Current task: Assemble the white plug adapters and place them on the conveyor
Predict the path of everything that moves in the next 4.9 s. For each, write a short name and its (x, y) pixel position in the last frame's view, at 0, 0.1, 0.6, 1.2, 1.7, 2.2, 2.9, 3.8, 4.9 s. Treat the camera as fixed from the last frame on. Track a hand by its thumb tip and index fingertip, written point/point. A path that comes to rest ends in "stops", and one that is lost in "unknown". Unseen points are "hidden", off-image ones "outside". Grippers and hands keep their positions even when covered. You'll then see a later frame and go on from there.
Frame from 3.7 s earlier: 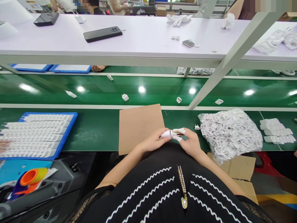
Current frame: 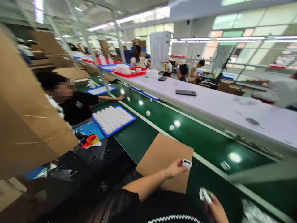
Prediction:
white adapter body: (187, 164) (191, 166) (212, 193) (207, 187) (211, 186) (206, 185) (206, 192) (198, 195) (188, 135)
white pronged plug cap: hidden (207, 188) (232, 204) (217, 193) (232, 195) (219, 190) (219, 197) (212, 199) (187, 135)
left hand: (190, 168)/(188, 164) (192, 172)/(190, 166) (201, 195)/(203, 189) (199, 194)/(200, 191) (200, 188)/(200, 186) (198, 192)/(199, 191) (196, 202)/(197, 200) (190, 208)/(191, 198) (185, 140)/(185, 138)

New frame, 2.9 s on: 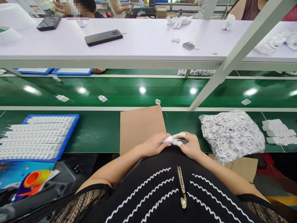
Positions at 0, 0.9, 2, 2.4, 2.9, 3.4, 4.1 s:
white adapter body: (168, 139) (165, 145) (143, 86) (139, 109) stops
white pronged plug cap: (174, 139) (172, 144) (142, 86) (137, 108) stops
white adapter body: (158, 102) (158, 102) (158, 102) (145, 106) (137, 108) (139, 122) (139, 122)
clear bag of white plug caps: (232, 134) (232, 134) (232, 134) (232, 134) (232, 134) (232, 134) (238, 137)
left hand: (171, 144)/(172, 140) (168, 150)/(169, 142) (151, 101)/(150, 99) (141, 103)/(135, 98) (140, 113)/(137, 108) (163, 123)/(163, 115) (201, 143)/(208, 136)
right hand: (174, 141)/(172, 139) (171, 147)/(170, 142) (183, 142)/(185, 139) (186, 146)/(187, 143) (207, 143)/(206, 140) (212, 143)/(207, 141) (215, 149)/(216, 143)

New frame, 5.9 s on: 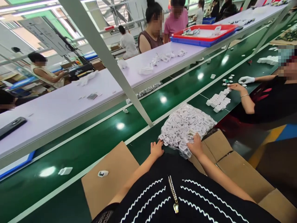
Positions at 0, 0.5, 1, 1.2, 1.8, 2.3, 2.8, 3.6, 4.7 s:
white adapter body: (151, 125) (151, 125) (151, 125) (151, 125) (151, 125) (151, 125) (151, 125) (151, 125) (102, 171)
left hand: (164, 151)/(164, 143) (166, 152)/(163, 143) (168, 155)/(160, 143) (172, 156)/(162, 144) (166, 154)/(160, 144) (164, 155)/(159, 145) (156, 156)/(150, 147) (111, 167)/(100, 166) (116, 169)/(117, 162)
right hand: (189, 141)/(190, 135) (183, 141)/(193, 136) (179, 146)/(191, 138) (177, 145)/(189, 138) (177, 155)/(180, 142) (178, 158)/(174, 150) (183, 158)/(180, 149) (154, 149)/(158, 144) (121, 156)/(126, 157)

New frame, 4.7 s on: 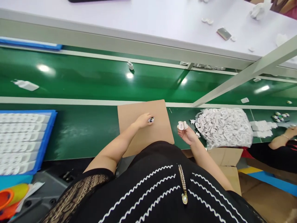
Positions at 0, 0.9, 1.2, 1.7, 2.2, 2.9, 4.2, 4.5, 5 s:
white adapter body: (151, 120) (160, 133) (161, 135) (161, 137) (162, 139) (164, 143) (168, 151) (170, 154) (172, 158)
white pronged plug cap: (181, 126) (173, 144) (166, 150) (168, 156) (171, 158) (172, 162) (175, 164) (177, 165) (178, 167)
left hand: (153, 123)/(154, 118) (165, 136)/(163, 132) (165, 138)/(165, 135) (167, 140)/(166, 138) (168, 140)/(167, 139) (169, 143)/(168, 141) (173, 148)/(167, 147) (174, 151)/(169, 149) (174, 153)/(169, 150)
right hand: (182, 122)/(180, 124) (174, 133)/(173, 126) (169, 134)/(169, 127) (169, 136)/(167, 131) (172, 137)/(169, 133) (174, 140)/(171, 136) (175, 144)/(172, 142) (176, 147)/(174, 146) (178, 149)/(175, 148)

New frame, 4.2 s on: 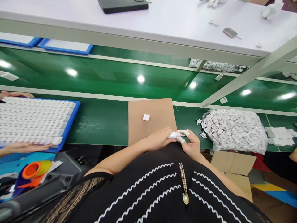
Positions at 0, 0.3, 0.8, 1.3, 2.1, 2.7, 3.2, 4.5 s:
white adapter body: (146, 117) (146, 117) (146, 117) (146, 117) (146, 117) (147, 116) (162, 121) (166, 130)
white adapter body: (172, 135) (174, 138) (174, 140) (175, 136) (148, 94) (91, 88) stops
white pronged plug cap: (177, 135) (178, 137) (179, 140) (181, 136) (149, 92) (87, 85) stops
white pronged plug cap: hidden hidden hidden hidden (196, 123) (178, 123) (176, 125) (172, 130)
left hand: (177, 139)/(171, 138) (177, 142)/(173, 140) (177, 144)/(173, 142) (177, 139)/(173, 138) (150, 96)/(149, 93) (150, 118)/(145, 118) (163, 122)/(160, 118) (169, 133)/(172, 127)
right hand: (179, 135)/(176, 133) (180, 138)/(178, 136) (182, 140)/(179, 138) (178, 137)/(176, 133) (194, 124)/(196, 120) (179, 123)/(176, 121) (179, 127)/(176, 119) (174, 131)/(173, 127)

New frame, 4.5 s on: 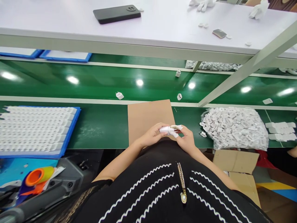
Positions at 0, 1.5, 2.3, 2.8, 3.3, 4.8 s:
white adapter body: (164, 130) (162, 133) (161, 147) (167, 131) (164, 98) (137, 91)
white pronged plug cap: (170, 130) (168, 132) (166, 148) (171, 130) (163, 97) (137, 90)
white adapter body: (179, 97) (179, 97) (179, 97) (179, 97) (179, 97) (161, 128)
left hand: (167, 133)/(170, 127) (164, 135)/(166, 125) (162, 142)/(170, 136) (169, 130)/(170, 130) (164, 104)/(162, 101) (164, 127)/(165, 127)
right hand: (172, 131)/(170, 127) (167, 139)/(167, 131) (171, 147)/(173, 149) (168, 132)/(172, 136) (201, 138)/(206, 135) (177, 123)/(175, 122)

